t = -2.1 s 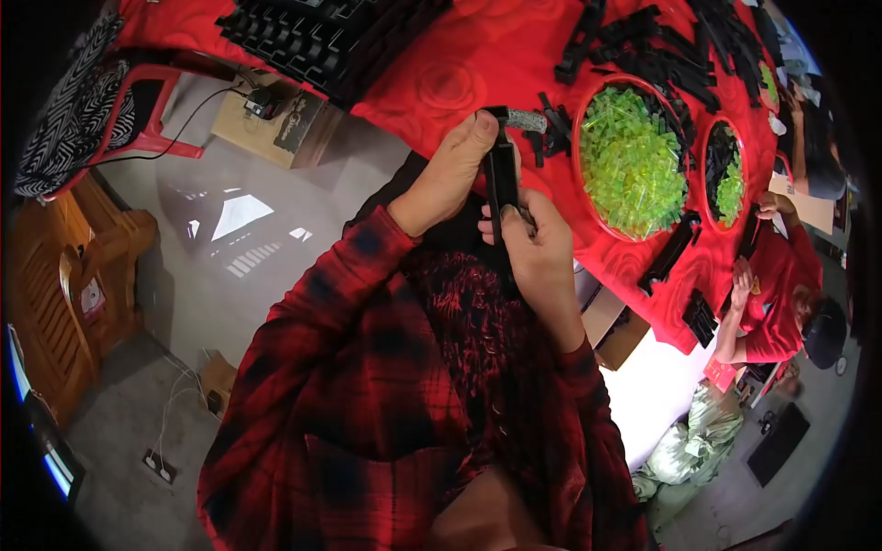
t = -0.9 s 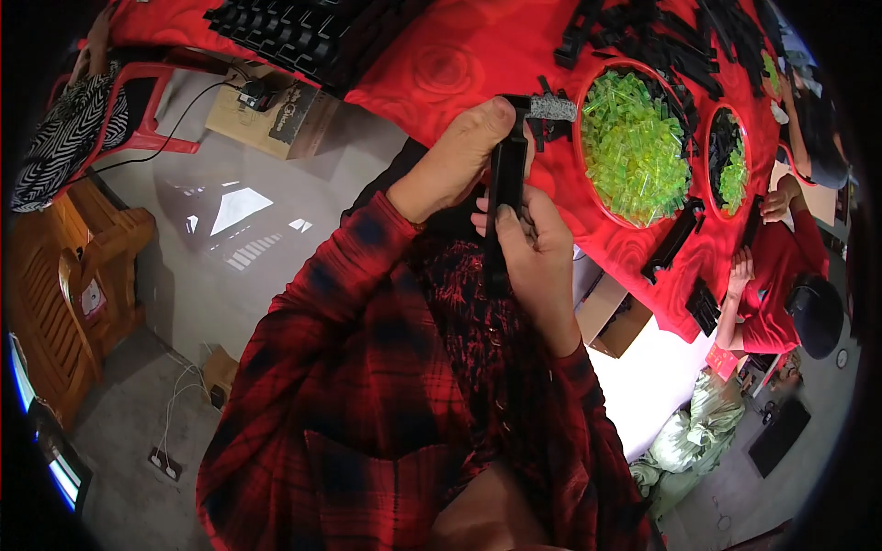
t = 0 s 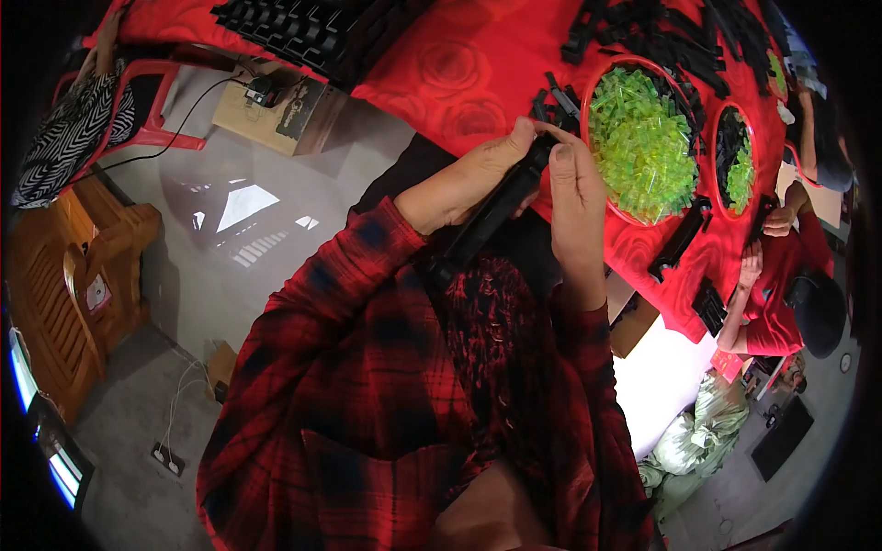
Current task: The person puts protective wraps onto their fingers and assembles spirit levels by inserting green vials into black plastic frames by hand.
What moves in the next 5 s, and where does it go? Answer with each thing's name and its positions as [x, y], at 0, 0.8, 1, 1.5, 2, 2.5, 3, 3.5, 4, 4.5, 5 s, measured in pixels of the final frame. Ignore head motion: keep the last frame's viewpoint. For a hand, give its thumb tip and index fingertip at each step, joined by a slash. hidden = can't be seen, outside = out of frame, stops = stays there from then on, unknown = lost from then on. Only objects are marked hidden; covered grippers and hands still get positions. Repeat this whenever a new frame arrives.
black plastic level frame: [496, 209] [519, 190] [521, 190] [523, 200] [521, 197] [515, 200] [521, 195] [480, 161] [504, 148] [504, 145] [498, 148]
left hand: [521, 114]/[542, 175] [512, 197]/[514, 190] [513, 196]/[513, 193] [519, 207]/[512, 206] [506, 206]/[499, 206] [500, 206]/[496, 203] [488, 161]/[517, 188] [480, 170]/[487, 171] [504, 148]/[481, 121] [506, 148]/[484, 117] [499, 151]/[477, 143]
right hand: [563, 145]/[541, 131] [598, 158]/[583, 132] [597, 160]/[585, 135] [605, 173]/[589, 143] [601, 172]/[582, 144] [586, 172]/[582, 147] [615, 149]/[589, 128] [583, 146]/[568, 127] [597, 179]/[603, 168] [633, 162]/[643, 164] [673, 166]/[673, 157]

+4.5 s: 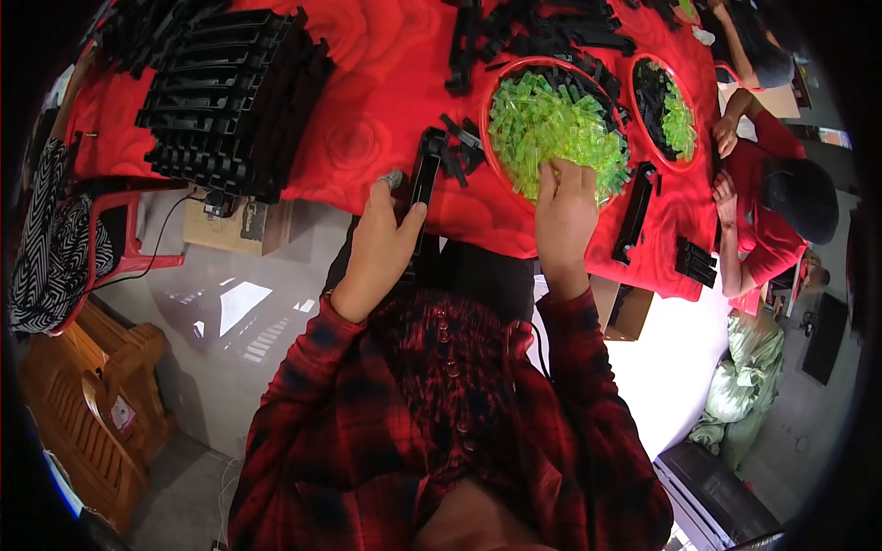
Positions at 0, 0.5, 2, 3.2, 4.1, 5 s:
black plastic level frame: [418, 202] [414, 207] [403, 214] [405, 218] [400, 217] [393, 192]
small green vial: hidden [567, 171] [410, 196] [405, 199] [443, 191] [450, 180]
left hand: [418, 206]/[393, 183] [414, 210]/[396, 209] [403, 224]/[379, 220] [403, 224]/[385, 214] [396, 243]/[398, 232] [416, 211]/[400, 215]
right hand: [544, 168]/[556, 165] [576, 159]/[575, 148] [415, 200]/[407, 187] [411, 195]/[401, 183] [452, 187]/[450, 176] [455, 182]/[458, 168]

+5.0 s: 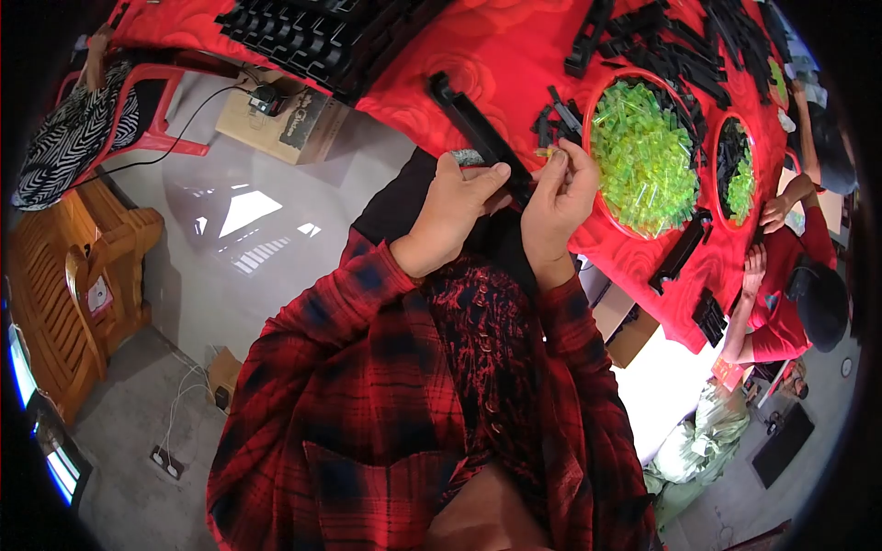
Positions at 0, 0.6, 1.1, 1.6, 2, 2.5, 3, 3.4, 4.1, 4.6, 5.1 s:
black plastic level frame: [485, 141] [506, 144] [499, 153] stops
small green vial: [550, 152] [552, 155] [530, 161] [525, 157] [524, 157] [523, 158] [523, 158] [524, 157] [524, 157] [522, 157] [585, 172]
left hand: [505, 168]/[481, 166] [491, 175]/[497, 135] [501, 167]/[495, 138] [502, 165]/[489, 140] [500, 165]/[489, 139] [498, 166]/[488, 142] [498, 167]/[487, 141] [498, 166]/[487, 140] [498, 165]/[488, 141] [497, 164]/[487, 140] [500, 164]/[498, 135]
right hand: [555, 155]/[562, 143] [550, 157]/[562, 143] [538, 164]/[542, 153] [529, 161]/[536, 152] [528, 158]/[535, 151] [527, 161]/[535, 154] stops

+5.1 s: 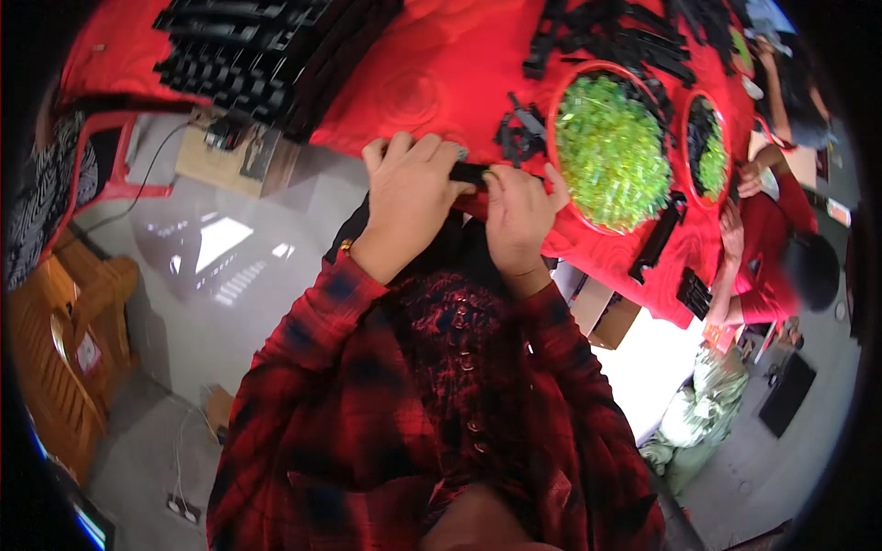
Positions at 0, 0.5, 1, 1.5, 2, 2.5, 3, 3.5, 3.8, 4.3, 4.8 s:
black plastic level frame: [460, 172] [467, 175] [457, 192] [495, 244] [483, 325] [473, 300] [464, 297] [468, 293] [463, 288] [462, 280] [453, 241]
small green vial: [553, 182] [619, 195] hidden hidden hidden hidden hidden hidden hidden hidden hidden
left hand: [465, 184]/[459, 155] [465, 190]/[455, 162] [447, 209]/[436, 187] [471, 262]/[463, 237] [468, 308]/[488, 314] [457, 295]/[482, 303] [454, 286]/[475, 281] [457, 283]/[470, 279] [453, 276]/[465, 270] [447, 271]/[460, 262] [433, 236]/[448, 216]
right hand: [488, 179]/[495, 169] [623, 193]/[632, 182] [646, 143]/[648, 136] [565, 220]/[567, 200] [551, 285]/[547, 256] [491, 329]/[527, 313] [468, 321]/[488, 292] [471, 314]/[490, 287] [467, 310]/[485, 283] [462, 305]/[479, 275] [459, 271]/[473, 241]

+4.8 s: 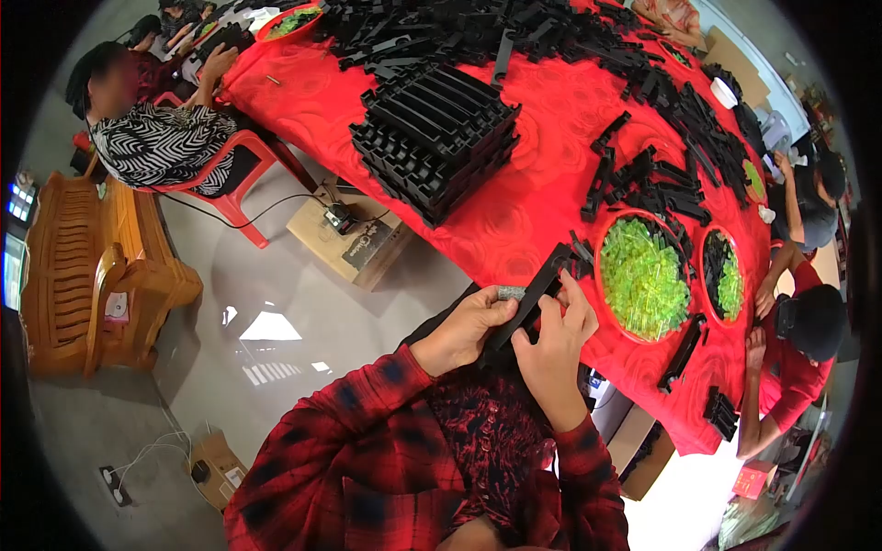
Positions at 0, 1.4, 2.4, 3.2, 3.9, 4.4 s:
black plastic level frame: [526, 306] [409, 146] [376, 130] [429, 185] [443, 208] [446, 206]
left hand: [514, 300]/[524, 294] [394, 121]/[395, 122] [344, 74]/[351, 73] [438, 128]/[422, 123] [454, 140]/[427, 145] [457, 141]/[449, 147]
right hand: [527, 330]/[541, 301] [451, 199]/[460, 172] [409, 191]/[421, 158] [441, 211]/[436, 177] [458, 238]/[456, 196] [463, 233]/[459, 194]

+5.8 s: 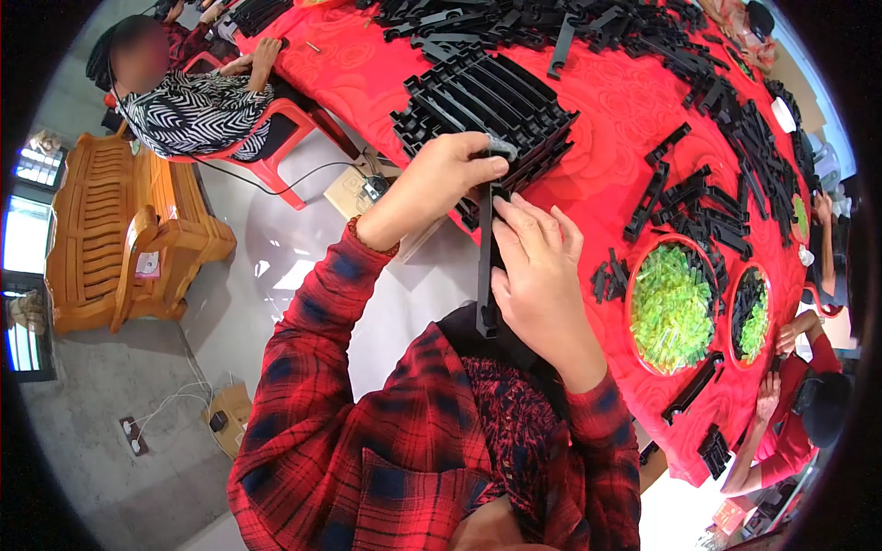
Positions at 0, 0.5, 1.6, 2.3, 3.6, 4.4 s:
black plastic level frame: [487, 241] [448, 169] [444, 134] [470, 103] stops
left hand: [504, 167]/[493, 175] [417, 105]/[425, 111] [406, 95]/[398, 90] [406, 121]/[400, 106] [528, 395]/[526, 389] [555, 395]/[560, 383]
right hand: [503, 269]/[502, 225] [469, 239]/[492, 194] [486, 190]/[500, 155] [546, 320]/[551, 297] [687, 377]/[699, 364] [634, 408]/[637, 411]

